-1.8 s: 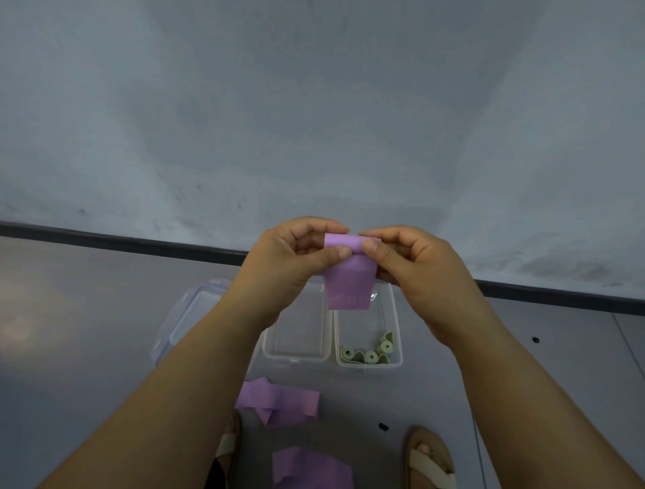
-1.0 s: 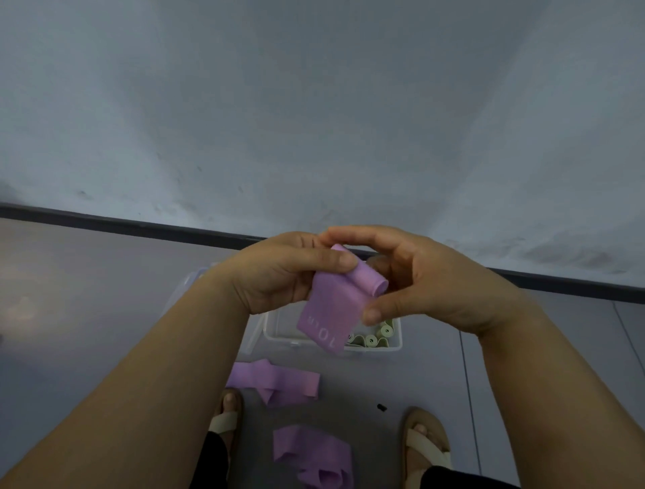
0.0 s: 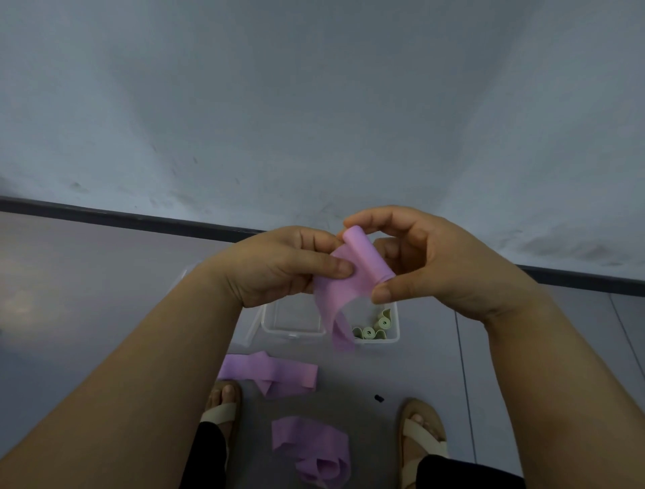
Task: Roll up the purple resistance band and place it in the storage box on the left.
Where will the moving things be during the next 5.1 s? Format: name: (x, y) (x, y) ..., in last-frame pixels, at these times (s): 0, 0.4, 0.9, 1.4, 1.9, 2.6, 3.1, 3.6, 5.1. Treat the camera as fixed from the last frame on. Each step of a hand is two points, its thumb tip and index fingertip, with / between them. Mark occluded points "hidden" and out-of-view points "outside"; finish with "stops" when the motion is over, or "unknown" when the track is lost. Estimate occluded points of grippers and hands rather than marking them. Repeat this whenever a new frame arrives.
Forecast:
purple resistance band: (350, 279) (339, 281) (336, 284) (329, 290) (332, 287) (330, 291) (328, 293) (326, 253) (347, 254)
left hand: (349, 279)/(367, 279) (346, 266)/(358, 267) (358, 266)/(367, 277) (368, 277)/(359, 287) (368, 276)/(359, 283) (361, 279)/(359, 289) (357, 276)/(357, 287) (357, 223)/(352, 237) (341, 235)/(353, 214)
right hand: (370, 308)/(342, 227) (353, 308)/(338, 240) (349, 313)/(331, 234) (344, 315)/(329, 245) (353, 309)/(340, 236) (356, 313)/(340, 248) (351, 316)/(334, 251) (353, 236)/(348, 222) (359, 221)/(353, 216)

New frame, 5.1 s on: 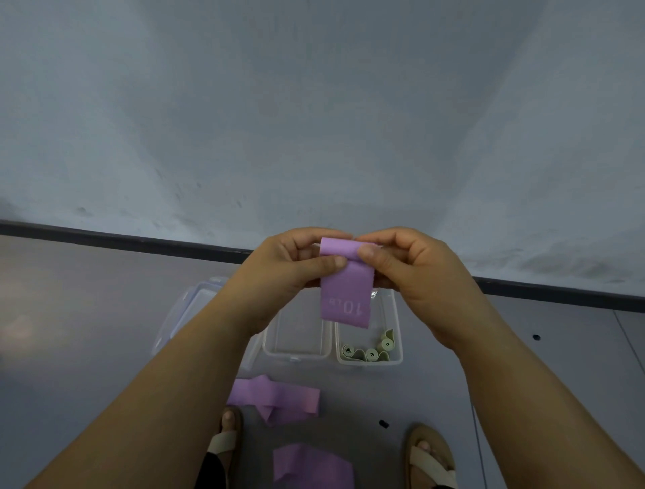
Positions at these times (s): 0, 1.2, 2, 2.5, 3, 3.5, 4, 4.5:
purple resistance band: (348, 280) (344, 271) (336, 326) (348, 305) (343, 308) (340, 305) (344, 298) (344, 308)
left hand: (341, 262)/(352, 240) (342, 254)/(348, 241) (352, 310)/(364, 311) (356, 311)/(353, 306) (351, 297)/(357, 293) (363, 295)/(359, 296) (349, 311)/(362, 299) (345, 304)/(355, 299)
right hand: (358, 248)/(353, 243) (354, 258)/(358, 236) (349, 364)/(320, 284) (369, 335)/(345, 264) (349, 338)/(331, 269) (348, 345)/(330, 259) (360, 331)/(342, 259) (350, 337)/(333, 276)

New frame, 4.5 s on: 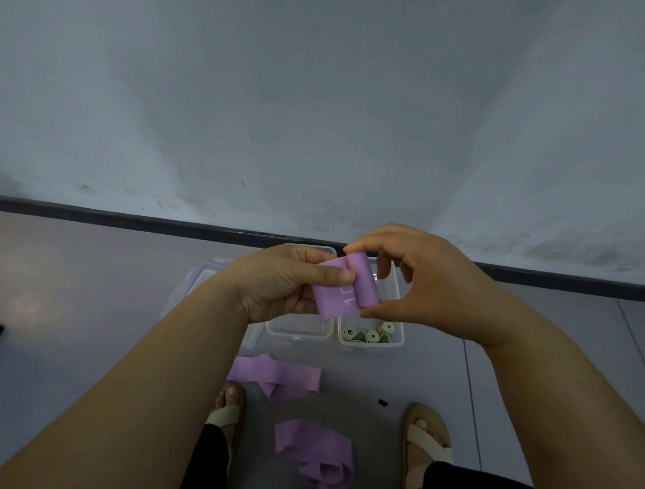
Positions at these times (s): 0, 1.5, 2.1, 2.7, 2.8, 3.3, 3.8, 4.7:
purple resistance band: (349, 285) (358, 269) (351, 264) (357, 265) (358, 265) (358, 260) (368, 260) (359, 269)
left hand: (350, 281)/(360, 277) (349, 260)/(359, 259) (360, 255)/(356, 254) (360, 256)/(362, 252) (362, 258)/(367, 255) (361, 253)/(370, 253) (369, 254)/(373, 249) (367, 272)/(365, 257)
right hand: (354, 314)/(339, 253) (355, 300)/(354, 238) (345, 295)/(342, 232) (342, 292)/(347, 238) (342, 292)/(348, 241) (343, 293)/(346, 227) (349, 285)/(363, 236) (363, 255)/(357, 241)

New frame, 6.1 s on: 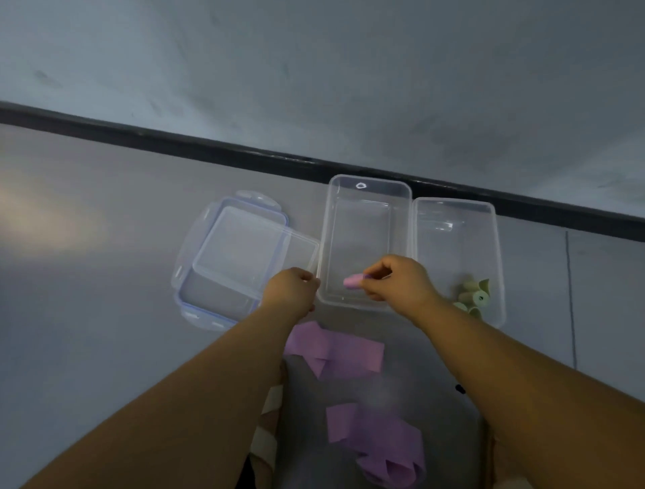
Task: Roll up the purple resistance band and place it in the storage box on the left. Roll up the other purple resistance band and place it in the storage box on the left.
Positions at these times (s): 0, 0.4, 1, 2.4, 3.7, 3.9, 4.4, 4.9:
purple resistance band: (355, 281) (332, 286) (327, 291) (334, 294) stops
purple resistance band: (333, 352) (333, 352) (333, 352) (332, 351) hidden outside outside outside
left hand: (316, 279)/(315, 281) (315, 287)/(317, 282) (315, 287)/(317, 282) (296, 345)/(301, 322) outside outside outside outside
right hand: (347, 284)/(364, 281) (327, 287)/(338, 287) (328, 288)/(325, 286) (360, 360)/(367, 332) outside outside outside outside

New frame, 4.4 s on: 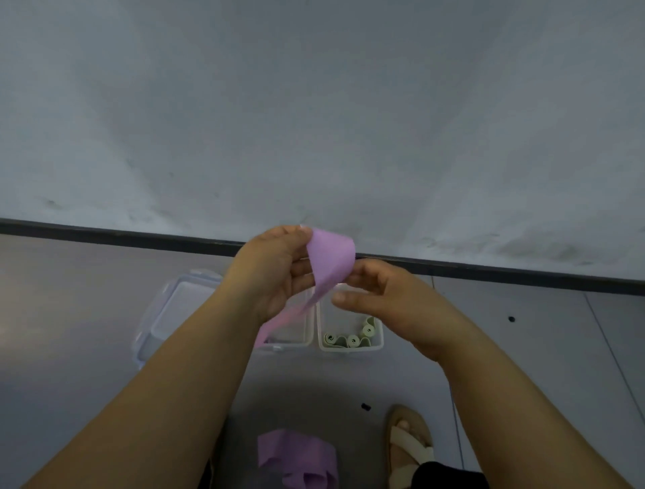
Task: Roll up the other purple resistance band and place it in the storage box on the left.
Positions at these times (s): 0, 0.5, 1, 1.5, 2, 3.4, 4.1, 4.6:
left hand: (307, 230)/(319, 234) (318, 249)/(317, 231) (318, 251)/(318, 251) (314, 239)/(314, 233) (326, 242)/(323, 244) (324, 232)/(328, 229) (324, 231)/(326, 228) (325, 238)/(327, 234)
right hand: (329, 291)/(330, 273) (340, 240)/(327, 234) (357, 232)/(362, 220) (335, 246)/(334, 238) (342, 237)/(339, 236) (348, 231)/(328, 227) (339, 231)/(335, 223) (335, 239)/(332, 227)

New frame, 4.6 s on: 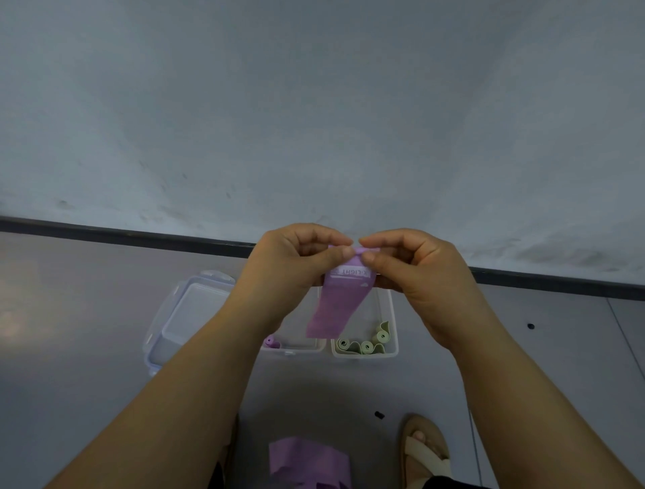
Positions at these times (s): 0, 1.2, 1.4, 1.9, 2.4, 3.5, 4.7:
purple resistance band: (345, 288) (343, 288) (351, 287) (343, 286) (352, 285) (334, 344) (348, 282)
left hand: (351, 250)/(352, 245) (350, 253)/(352, 244) (350, 254)/(351, 238) (347, 255)/(352, 247) (349, 251)/(350, 245) (351, 332)/(369, 332) (349, 251)/(353, 242)
right hand: (361, 250)/(359, 238) (360, 248)/(352, 246) (360, 249)/(358, 241) (358, 252)/(356, 240) (363, 250)/(358, 241) (363, 372)/(328, 309) (357, 248)/(360, 238)

